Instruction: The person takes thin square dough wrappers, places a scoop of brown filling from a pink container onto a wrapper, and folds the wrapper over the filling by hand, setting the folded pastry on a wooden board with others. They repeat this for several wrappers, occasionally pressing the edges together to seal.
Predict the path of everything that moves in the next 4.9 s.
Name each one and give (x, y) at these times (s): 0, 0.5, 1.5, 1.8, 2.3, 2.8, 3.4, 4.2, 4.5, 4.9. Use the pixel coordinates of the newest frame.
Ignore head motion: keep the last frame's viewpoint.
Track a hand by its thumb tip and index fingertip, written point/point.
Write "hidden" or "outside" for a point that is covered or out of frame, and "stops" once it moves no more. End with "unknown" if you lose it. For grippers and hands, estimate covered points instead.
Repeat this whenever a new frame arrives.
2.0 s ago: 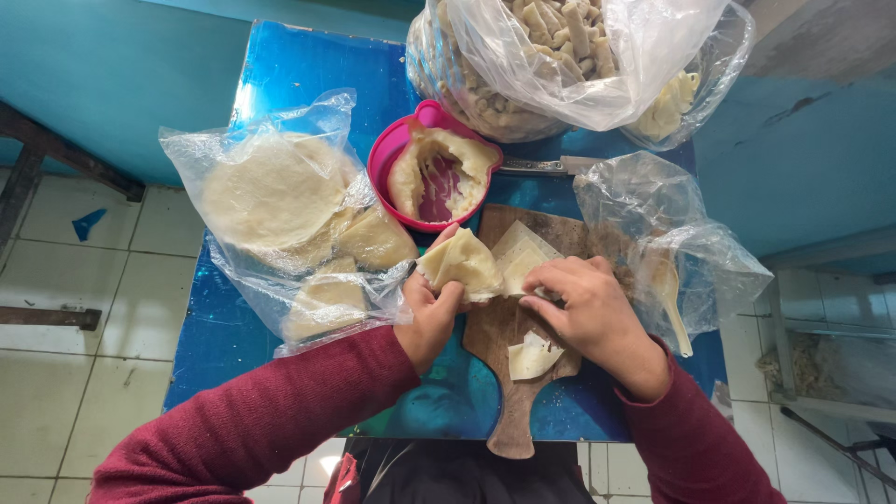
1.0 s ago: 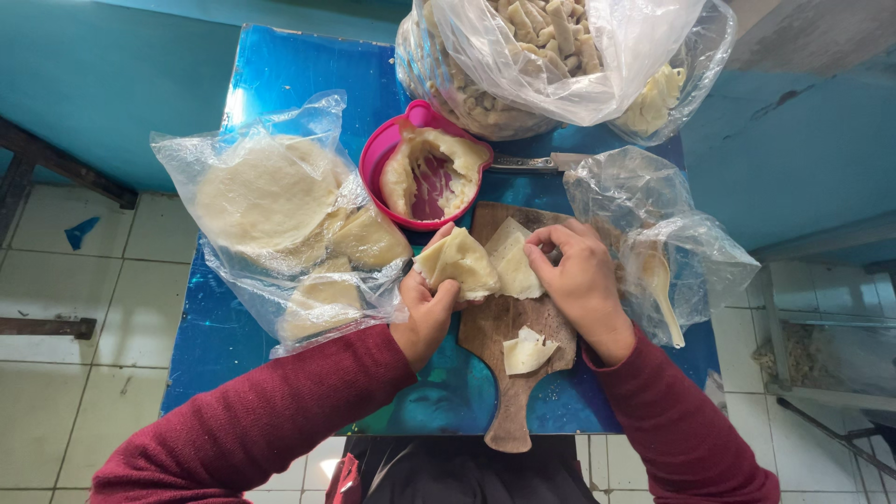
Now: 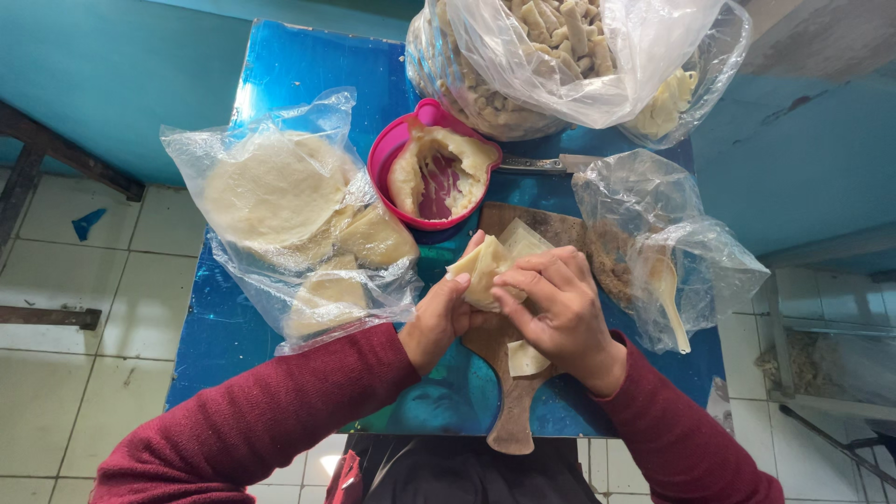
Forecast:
stack of thin dough wrappers: (483, 270) (508, 263) (509, 282) (512, 280) (477, 316) (484, 324) (487, 326) (475, 332) (474, 332) (487, 329)
single thin dough wrapper: hidden hidden hidden (578, 261) (549, 318) (557, 333) (543, 328) hidden hidden hidden
single thin dough wrapper: hidden hidden hidden hidden hidden hidden hidden (587, 333) (566, 362) (584, 364)
left hand: (464, 278)/(482, 237) (504, 279)/(507, 229) (501, 300)/(504, 241) (497, 292)/(505, 231) (457, 336)/(463, 266) (465, 345)/(470, 277) (475, 342)/(480, 283) (458, 349)/(462, 278) (456, 350)/(454, 273) (469, 349)/(467, 274)
right hand: (497, 298)/(501, 281) (529, 287)/(523, 272) (535, 302)/(530, 292) (622, 249)/(605, 241) (555, 347)/(556, 338) (569, 369)/(576, 357) (548, 366)/(556, 358) (619, 334)/(614, 325) (581, 395)/(582, 377) (550, 420)/(573, 402)

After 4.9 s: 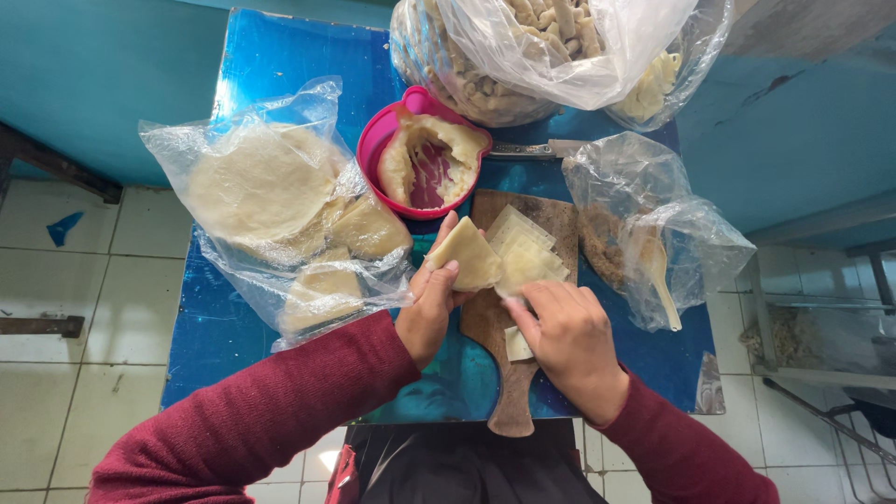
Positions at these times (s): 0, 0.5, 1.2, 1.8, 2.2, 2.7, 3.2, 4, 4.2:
stack of thin dough wrappers: (465, 255) (470, 252) (495, 259) (496, 287) (516, 342) (514, 380) (503, 336) (487, 294) (464, 288)
single thin dough wrapper: (529, 267) (534, 271) (538, 249) hidden hidden hidden hidden hidden hidden
single thin dough wrapper: hidden hidden hidden (528, 269) (564, 251) (516, 283) (518, 284) (527, 286) (527, 286)
left hand: (452, 265)/(450, 218) (457, 260)/(455, 213) (463, 260)/(490, 228) (489, 296)/(509, 261) (492, 357)/(531, 310) (483, 389)/(541, 349) (483, 338)/(529, 317) (477, 289)/(501, 273) (450, 296)/(473, 270)
right hand: (509, 310)/(524, 298) (555, 281)/(564, 278) (497, 303)/(499, 283) (554, 266)/(544, 263) (567, 268)/(571, 261) (521, 312)/(518, 299) (544, 299)/(555, 292) (558, 292)/(560, 289) (535, 325)/(536, 301)

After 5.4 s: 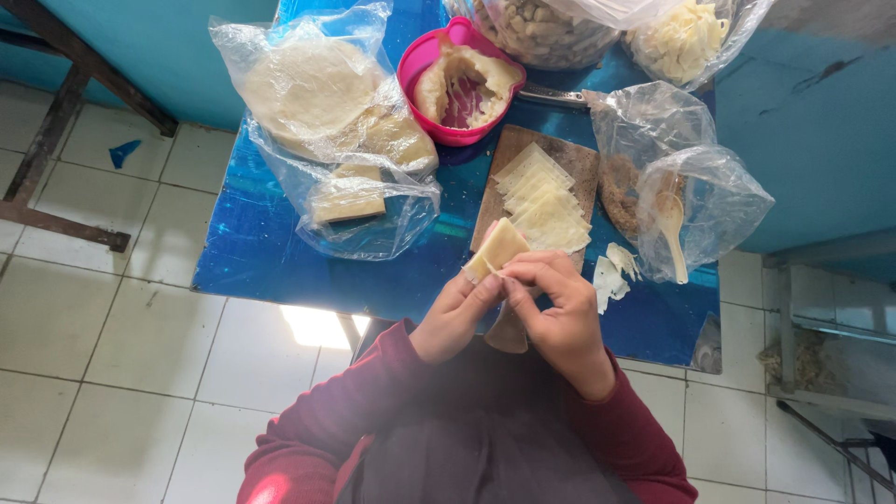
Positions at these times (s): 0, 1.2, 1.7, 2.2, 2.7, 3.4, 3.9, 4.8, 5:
stack of thin dough wrappers: (497, 251) (480, 242) (485, 244) (492, 243) (489, 250) (475, 240) (491, 242) (502, 257) (512, 270)
single thin dough wrapper: hidden hidden hidden hidden (579, 245) (550, 244) stops
left hand: (488, 277)/(504, 239) (461, 256)/(486, 227) (443, 250)/(486, 226) (475, 266)/(503, 276) (475, 265)/(501, 244) (463, 258)/(484, 235) (452, 265)/(501, 252) (500, 293)/(509, 236) (508, 301)/(516, 246)
right hand: (511, 284)/(509, 273) (538, 253)/(536, 235) (500, 279)/(504, 259) (499, 272)/(499, 261) (623, 230)/(612, 227) (527, 269)/(529, 256) (490, 275)/(496, 257) (510, 277)/(510, 267) (511, 290)/(522, 279)

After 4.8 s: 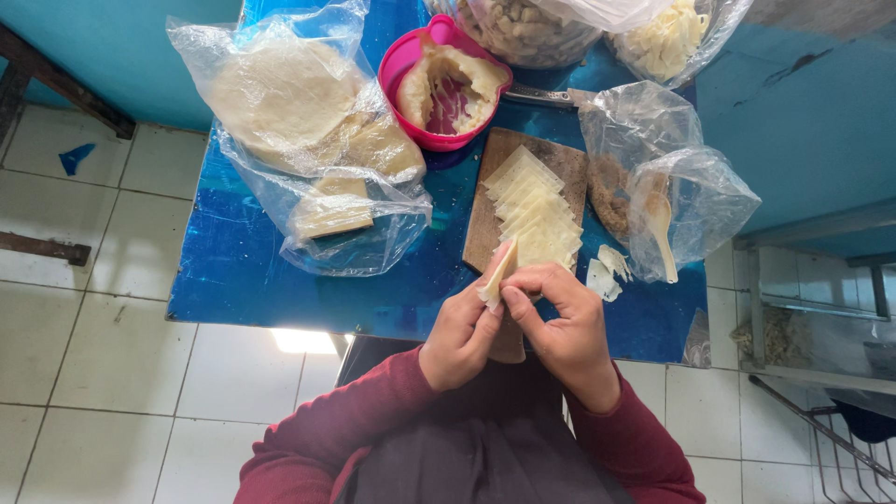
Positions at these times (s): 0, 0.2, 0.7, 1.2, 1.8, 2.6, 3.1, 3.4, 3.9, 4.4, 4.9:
stack of thin dough wrappers: (498, 272) (509, 285) (525, 333) (498, 361) (505, 357) (501, 372) (498, 379) (496, 376) (497, 375) (499, 380) (496, 366)
left hand: (497, 308)/(505, 249) (506, 316)/(513, 260) (496, 358)/(515, 330) (475, 353)/(474, 325) (498, 386)/(500, 372) (500, 393)/(496, 379) (493, 384)/(493, 370) (492, 388)/(492, 377) (488, 381)/(483, 354) (483, 378)/(476, 355) (461, 369)/(453, 345)
right hand: (507, 292)/(507, 282) (510, 306)/(520, 294) (520, 364)/(520, 344) (521, 374)/(519, 365) (513, 383)/(511, 368) (514, 385)/(513, 383) (507, 392)/(505, 377) (507, 389)/(508, 382) (508, 389)/(507, 382) (524, 378)/(526, 372) (577, 348)/(568, 328)

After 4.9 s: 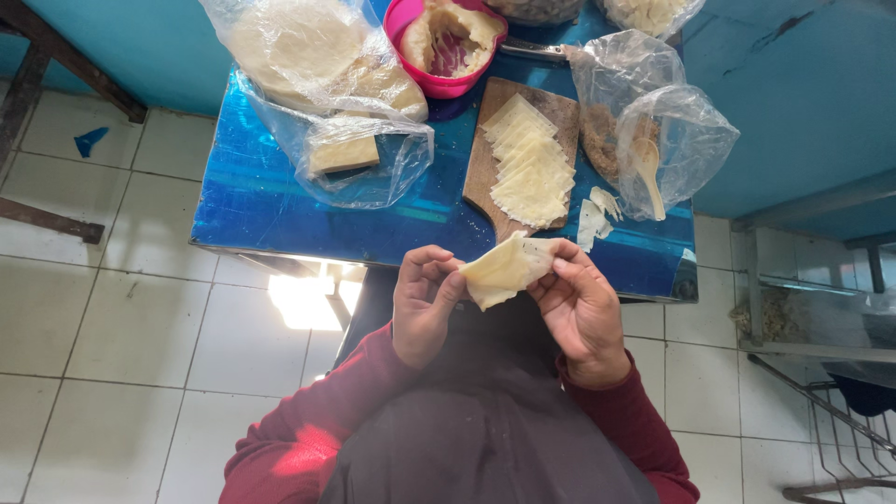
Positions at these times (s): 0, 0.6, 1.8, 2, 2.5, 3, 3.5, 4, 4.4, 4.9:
stack of thin dough wrappers: (489, 276) (452, 268) (460, 269) (462, 268) (469, 268) (477, 286) (489, 285) (464, 268) (466, 269) (477, 274)
single thin dough wrapper: (529, 259) (528, 212) (527, 197) (527, 197) (527, 197) (527, 197) (527, 197) hidden hidden hidden
single thin dough wrapper: hidden hidden hidden hidden hidden hidden (511, 284) (539, 214) (505, 199) (513, 202)
left hand: (457, 279)/(449, 257) (428, 270)/(416, 257) (442, 267)/(430, 256) (449, 270)/(436, 256) (462, 274)/(448, 250) (466, 275)/(458, 253) (479, 284)/(473, 242) (451, 259)/(452, 231) (440, 254)/(450, 233) (458, 268)/(469, 246)
right hand: (563, 261)/(554, 244) (535, 217)/(541, 190) (544, 198)/(555, 167) (486, 269)/(497, 258) (480, 274)/(480, 265) (487, 283)/(484, 285) (508, 267)/(508, 269) (551, 202)/(562, 190) (522, 196)/(535, 164) (527, 200)/(552, 140)

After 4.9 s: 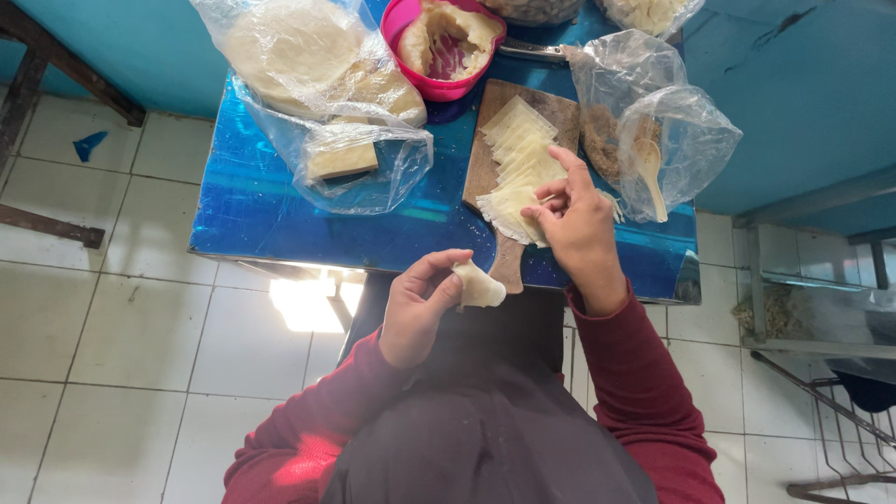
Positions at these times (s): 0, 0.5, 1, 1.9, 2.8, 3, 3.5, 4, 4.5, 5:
stack of thin dough wrappers: (477, 286) (479, 290) (478, 304) (470, 334) (467, 310) (467, 309) (460, 297) (465, 294) (386, 171) hidden
torn dough wrapper scraps: (613, 209) (613, 209) (613, 209) (613, 209) (613, 209) (613, 209) (602, 214) (602, 224) (592, 200) outside
left hand: (458, 279)/(469, 257) (460, 280)/(470, 267) (473, 290)/(473, 283) (467, 315)/(456, 323) (460, 301)/(450, 294) (459, 298)/(448, 293) (469, 285)/(458, 262) (458, 269)/(468, 263) (382, 161)/(385, 139) (386, 172)/(382, 162)
right hand: (528, 209)/(553, 149) (529, 199)/(555, 144) (492, 303)/(487, 292) (549, 214)/(535, 216) (530, 210)/(534, 210) (528, 211)/(536, 208) (581, 239)/(598, 225) (609, 212)/(610, 211) (585, 226)/(588, 212) (685, 8)/outside

